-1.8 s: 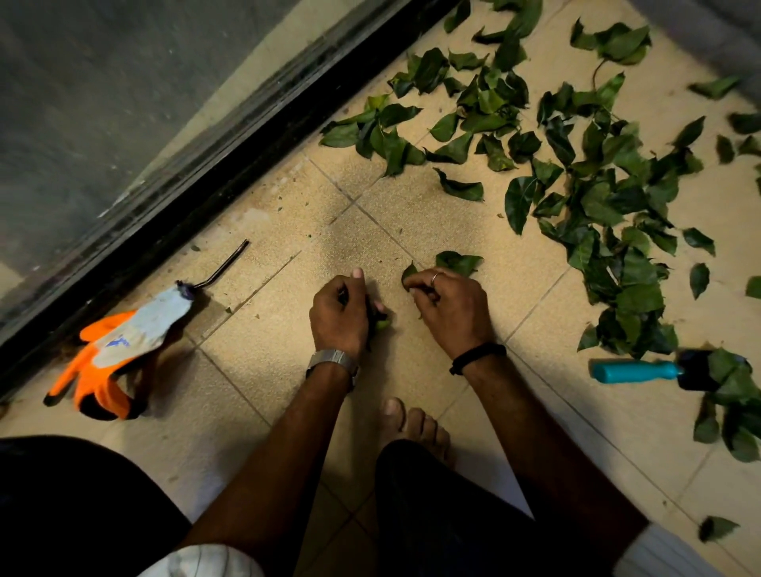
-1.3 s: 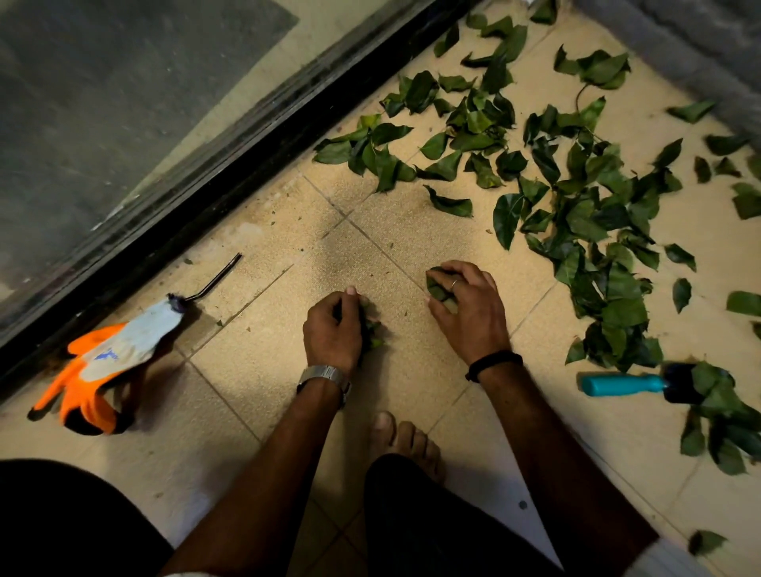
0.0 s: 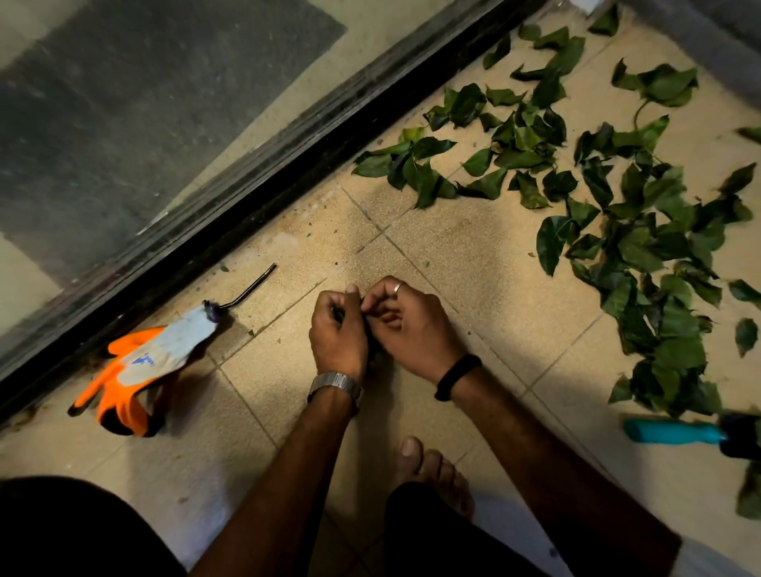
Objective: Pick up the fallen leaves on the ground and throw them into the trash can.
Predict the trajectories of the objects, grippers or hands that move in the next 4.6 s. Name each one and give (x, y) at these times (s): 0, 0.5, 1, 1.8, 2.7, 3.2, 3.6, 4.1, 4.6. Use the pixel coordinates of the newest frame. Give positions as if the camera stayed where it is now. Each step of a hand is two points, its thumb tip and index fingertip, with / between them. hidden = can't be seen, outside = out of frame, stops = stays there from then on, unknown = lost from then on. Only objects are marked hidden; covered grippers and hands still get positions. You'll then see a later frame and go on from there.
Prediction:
bunch of green leaves: (369, 333) (351, 331) (356, 335) (359, 322) (360, 335) (353, 336) (329, 333) (363, 332) (351, 330)
left hand: (350, 284)/(356, 308) (330, 286)/(349, 316) (336, 291)/(345, 326) (335, 282)/(351, 316) (332, 299)/(350, 301) (322, 288)/(343, 297) (304, 288)/(322, 315) (345, 287)/(364, 304) (337, 293)/(353, 307)
right hand: (366, 319)/(365, 308) (425, 223)/(417, 216) (405, 250)/(392, 240) (370, 273)/(359, 265) (369, 311)/(349, 294) (332, 306)/(330, 297) (376, 183)/(369, 161) (379, 314)/(361, 301) (426, 189)/(414, 166)

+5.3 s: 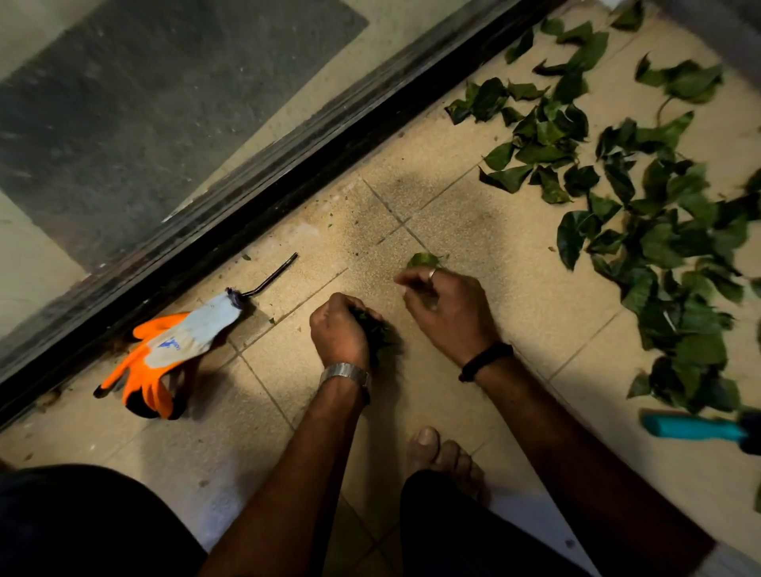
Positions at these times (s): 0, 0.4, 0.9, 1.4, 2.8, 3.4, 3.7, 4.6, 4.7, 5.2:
bunch of green leaves: (376, 335) (396, 337) (408, 334) (434, 331) (532, 364) (517, 365) (508, 365) (522, 378) stops
folded green leaf: (508, 178) (508, 178) (460, 238) hidden hidden hidden hidden hidden hidden hidden
left hand: (340, 300)/(368, 308) (374, 280)/(396, 303) (398, 282)/(417, 303) (427, 290)/(430, 312) (525, 329)/(544, 336) unknown
right hand: (406, 291)/(399, 275) (398, 306)/(383, 291) (475, 265)/(462, 249) (557, 270)/(543, 242) (599, 313)/(590, 295) (607, 277)/(586, 255) (524, 383)/(508, 359) (628, 313)/(657, 277) (643, 304)/(657, 275) (620, 371)/(613, 347)

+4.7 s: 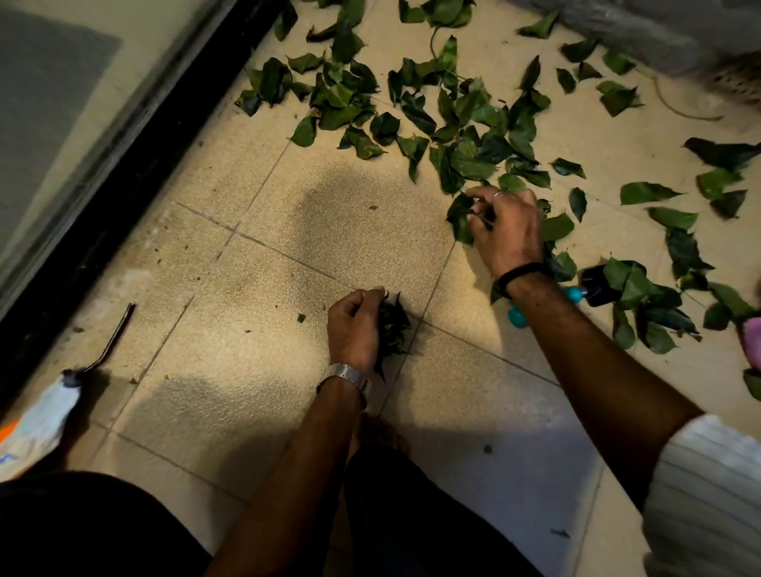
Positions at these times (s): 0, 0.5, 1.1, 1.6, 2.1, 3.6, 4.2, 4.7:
bunch of green leaves: (391, 327) (394, 331) (437, 330) (465, 297) (476, 310) (435, 333) (418, 328) (420, 326)
left hand: (380, 289)/(387, 304) (386, 288)/(398, 306) (439, 281)/(449, 281) (450, 269)/(460, 282) (467, 275)/(468, 291) (432, 292)/(442, 304) (418, 286)/(428, 299) (410, 287)/(411, 297)
right hand: (471, 218)/(471, 189) (464, 285)/(451, 267) (503, 276)/(498, 253) (494, 272)/(487, 258) (554, 287)/(572, 277) (484, 316)/(479, 301) (528, 292)/(526, 281) (481, 294)/(465, 277)

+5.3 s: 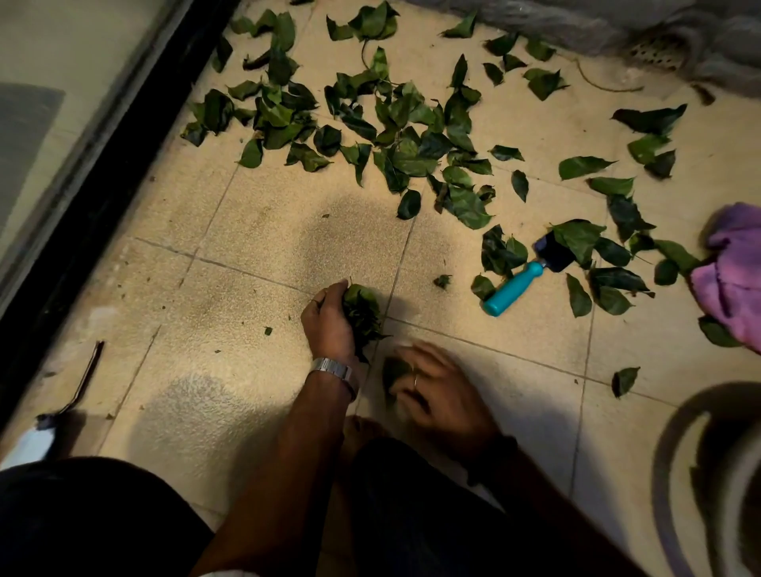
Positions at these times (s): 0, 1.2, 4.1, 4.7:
bunch of green leaves: (361, 315) (422, 283) hidden hidden
left hand: (347, 285)/(352, 291) (404, 194)/(404, 176) unknown
right hand: (401, 386)/(394, 387) (432, 176)/(413, 151) unknown

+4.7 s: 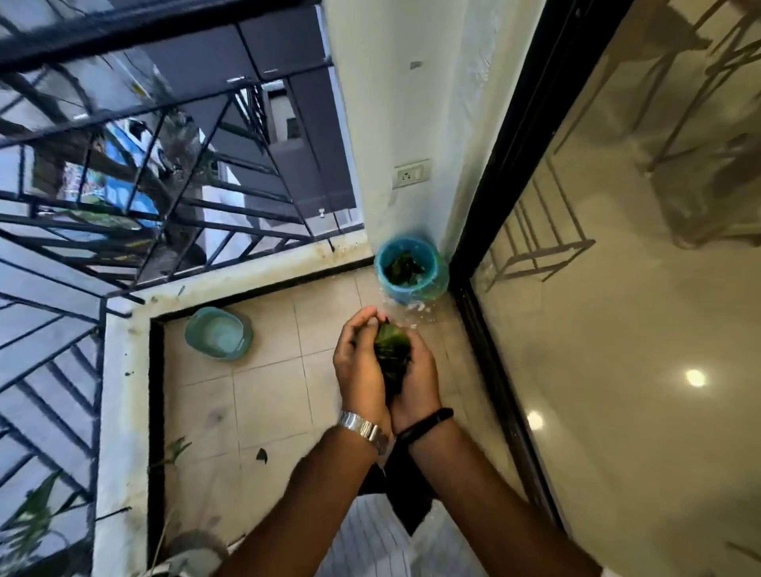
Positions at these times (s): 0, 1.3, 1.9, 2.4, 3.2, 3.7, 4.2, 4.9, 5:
bunch of green leaves: (392, 352) (412, 284) (411, 282) (406, 266) (406, 266) (406, 266) (406, 266) hidden hidden
left hand: (377, 325)/(380, 311) (401, 250)/(404, 258) (398, 249)/(403, 251) (394, 251)/(398, 250) (373, 244)/(389, 246) (377, 265)/(395, 264) (420, 298)/(428, 301) (480, 378)/(476, 381) (458, 417)/(455, 414)
right hand: (385, 327)/(375, 322) (416, 253)/(411, 255) (422, 251)/(414, 251) (424, 252)/(416, 252) (423, 251)/(415, 250) (412, 273)/(403, 274) (443, 311)/(432, 311) (524, 442)/(519, 431) (504, 473)/(496, 462)

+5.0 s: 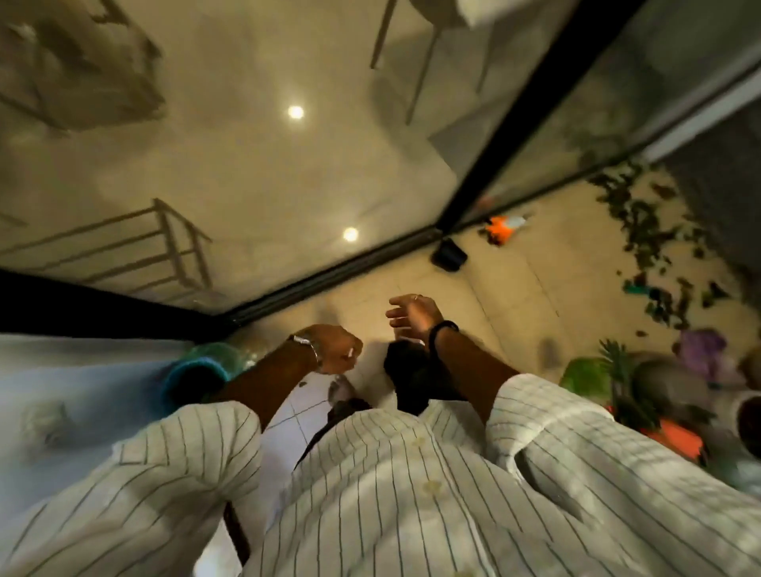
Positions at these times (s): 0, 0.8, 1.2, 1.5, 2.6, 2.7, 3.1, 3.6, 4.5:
left hand: (358, 344)/(356, 344) (540, 329)/(534, 333) (621, 316)/(601, 311) (693, 258)/(685, 260) outside/(758, 194) outside/(757, 195) (692, 241)/(671, 239) (660, 249)/(656, 244) (628, 255)/(626, 252)
right hand: (395, 304)/(389, 309) (587, 352)/(580, 357) (630, 353)/(621, 355) (711, 315)/(711, 318) outside outside (686, 256)/(680, 263) (676, 287)/(676, 289) (639, 282)/(639, 279)

